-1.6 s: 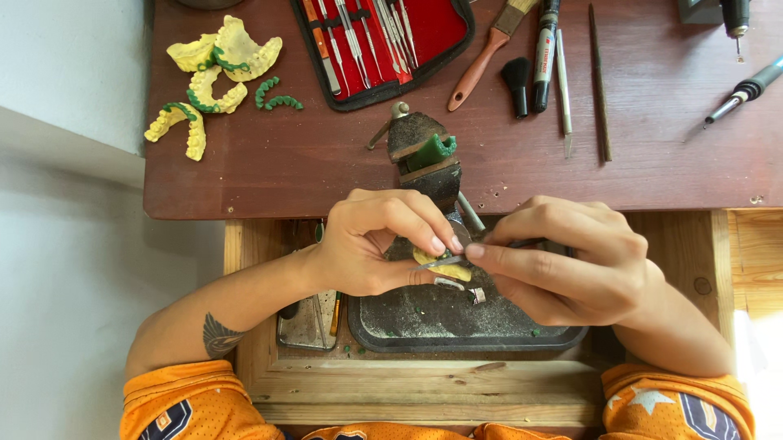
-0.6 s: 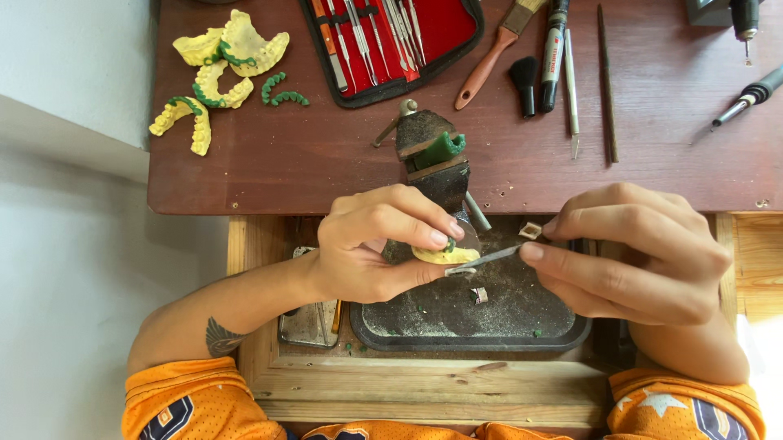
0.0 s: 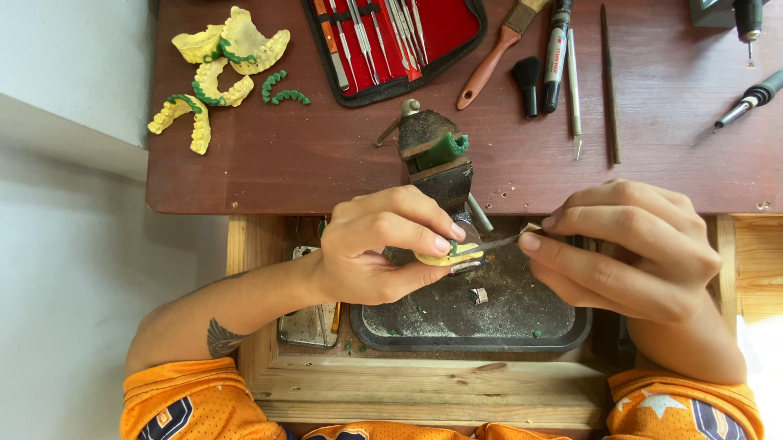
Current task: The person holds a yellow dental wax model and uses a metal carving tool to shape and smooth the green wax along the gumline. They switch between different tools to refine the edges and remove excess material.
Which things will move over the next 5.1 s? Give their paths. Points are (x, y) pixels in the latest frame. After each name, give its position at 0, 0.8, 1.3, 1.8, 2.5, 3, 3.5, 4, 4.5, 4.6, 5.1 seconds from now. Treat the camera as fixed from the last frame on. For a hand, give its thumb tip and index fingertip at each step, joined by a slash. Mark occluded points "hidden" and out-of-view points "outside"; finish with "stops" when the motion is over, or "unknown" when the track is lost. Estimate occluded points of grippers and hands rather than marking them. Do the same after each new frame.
thin metal file: (504, 242) (486, 249) (478, 255) (487, 262) (465, 266) (471, 265) (477, 265) (476, 265) (472, 266) (472, 264) (477, 260)
left hand: (457, 263)/(440, 248) (458, 267)/(449, 245) (457, 270)/(453, 246) (444, 287)/(462, 248) (441, 287)/(458, 254) (445, 287)/(457, 257) (444, 289)/(459, 259) (439, 289)/(454, 258) (443, 291)/(455, 259) stops
right hand: (531, 229)/(527, 238) (512, 237)/(504, 240) (512, 248)/(492, 245) (530, 239)/(509, 243) (506, 254)/(476, 250) (517, 251)/(482, 249) (520, 245)/(489, 251) (513, 249)/(488, 249) (513, 249)/(484, 251) (513, 249)/(484, 251) (518, 240)/(492, 246)

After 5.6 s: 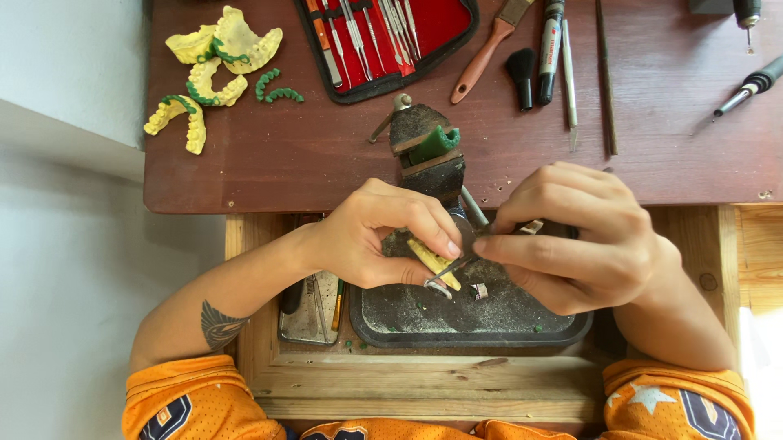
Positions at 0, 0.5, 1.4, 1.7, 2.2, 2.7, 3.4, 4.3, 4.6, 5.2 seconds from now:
thin metal file: (465, 259) (466, 258) (460, 260) (465, 261) (473, 258) (484, 232) (493, 222) (470, 226) (472, 242) (480, 232)
left hand: (439, 282)/(450, 254) (439, 284)/(452, 256) (437, 284)/(448, 251) (443, 286)/(453, 251) (447, 291)/(459, 256) (444, 292)/(439, 248) (432, 298)/(433, 255) (435, 300)/(434, 264) stops
right hand: (505, 244)/(479, 244) (508, 251)/(481, 247) (518, 256)/(470, 249) (514, 255)/(474, 243) (525, 251)/(476, 242) (516, 260)/(479, 255) (532, 246)/(484, 248) (501, 253)/(469, 252) (504, 271)/(475, 271) (495, 266)/(470, 258)

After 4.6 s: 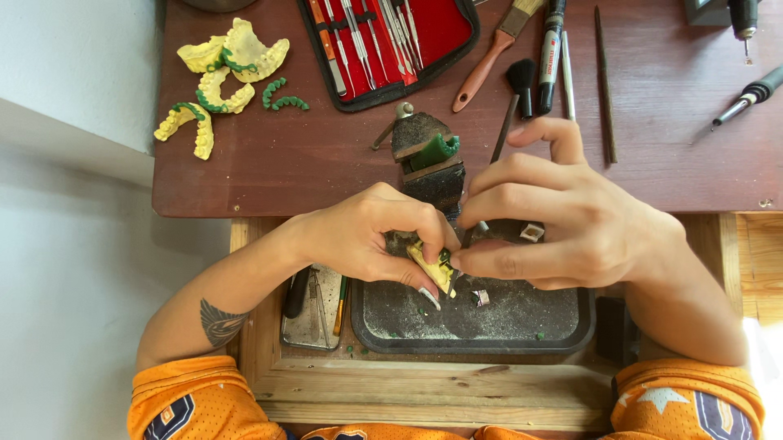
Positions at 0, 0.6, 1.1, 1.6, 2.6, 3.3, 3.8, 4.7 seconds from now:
yellow dental model with green wax: (433, 265) (434, 265) (435, 265) (435, 264) (436, 267) (436, 267) (436, 265) (449, 248)
thin metal file: (466, 237) (474, 227) (472, 232) (477, 221) (473, 240) (508, 210) (477, 224) (467, 241)
left hand: (431, 297)/(430, 258) (432, 296)/(431, 260) (433, 298)/(432, 260) (432, 297)/(429, 258) (435, 299)/(431, 260) (433, 300)/(432, 263) (433, 296)/(434, 258) (449, 270)/(426, 244)
right hand: (496, 264)/(470, 266) (488, 259)/(465, 253) (506, 261)/(473, 259) (502, 244)/(471, 245) (486, 266)/(470, 266) (546, 221)/(491, 232) (507, 244)/(472, 247) (506, 237)/(488, 235)

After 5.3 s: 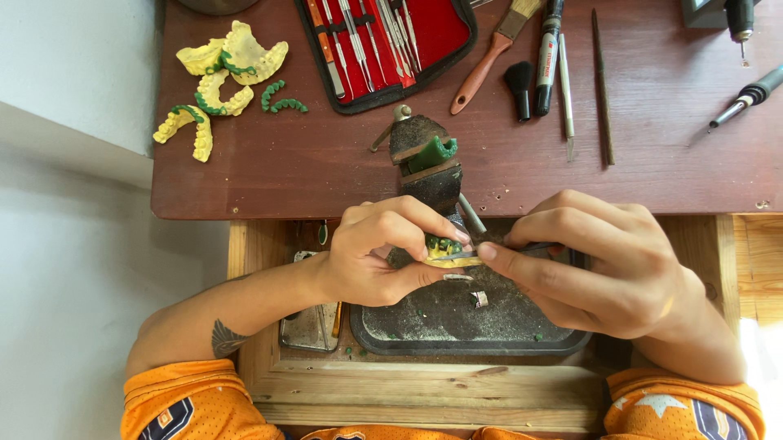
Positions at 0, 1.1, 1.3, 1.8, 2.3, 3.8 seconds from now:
thin metal file: (469, 254) (466, 256) (479, 245) (459, 255) (457, 257) (445, 254)
right hand: (518, 257)/(488, 250) (520, 262)/(488, 248) (521, 232)/(497, 236) (498, 260)/(473, 247) (494, 257)/(470, 247) (486, 258)/(457, 244)

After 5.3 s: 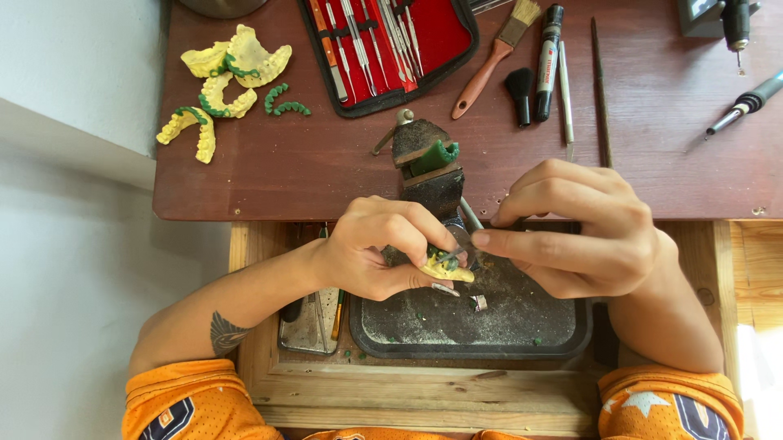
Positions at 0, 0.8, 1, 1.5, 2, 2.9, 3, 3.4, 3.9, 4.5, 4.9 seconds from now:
yellow dental model with green wax: (444, 265) (442, 265) (441, 266) (443, 267) (442, 266) (442, 268) (442, 267) (441, 267) (434, 261) (430, 256) (431, 267)
thin metal file: (465, 248) (450, 264) (453, 263) (459, 252) (454, 264) (458, 254) (462, 257) (451, 268) (481, 253) (444, 259) (469, 250)
left hand: (440, 285)/(423, 260) (439, 282)/(422, 260) (439, 284)/(421, 261) (440, 286)/(425, 262) (439, 284)/(424, 262) (437, 284)/(425, 263) (441, 285)/(425, 266) (439, 285)/(424, 263) (429, 283)/(412, 251) (428, 279)/(412, 247) (426, 290)/(413, 256)
right hand: (513, 236)/(476, 236) (498, 252)/(458, 247) (506, 243)/(463, 242) (509, 221)/(468, 233) (504, 239)/(462, 242) (512, 231)/(469, 234) (510, 230)/(476, 236) (502, 241)/(460, 243) (528, 224)/(501, 224) (497, 238)/(459, 240) (504, 229)/(483, 227)

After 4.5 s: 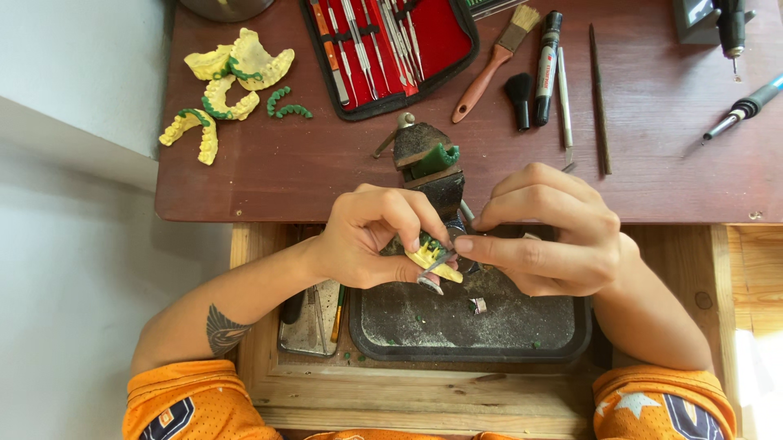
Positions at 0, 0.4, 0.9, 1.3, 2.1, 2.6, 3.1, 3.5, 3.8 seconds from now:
yellow dental model with green wax: (432, 257) (433, 267) (431, 275) (431, 278) (422, 260) (426, 243) (429, 251) (423, 263) (408, 284)
thin metal file: (448, 255) (472, 247) (450, 269) (442, 277) (597, 154) (504, 278) (501, 285) (528, 311) (528, 311)
paintbrush with reddish-brown handle: (495, 60) (495, 60) (495, 60) (495, 60) (495, 60) (495, 60) (495, 60) (495, 60) (525, 61)
left hand: (430, 279)/(414, 248) (428, 290)/(415, 256) (419, 291)/(415, 255) (421, 294)/(415, 264) (407, 277)/(417, 237) (432, 269)/(438, 200) (434, 278)/(439, 233) (418, 296)/(428, 246) (407, 314)/(416, 267)
right hand: (498, 239)/(461, 241) (505, 231)/(484, 228) (486, 259)/(457, 257) (479, 268)/(452, 263) (582, 144)/(583, 126) (525, 287)/(516, 276) (512, 294)/(511, 294) (519, 96)/(492, 88) (517, 85)/(519, 86)

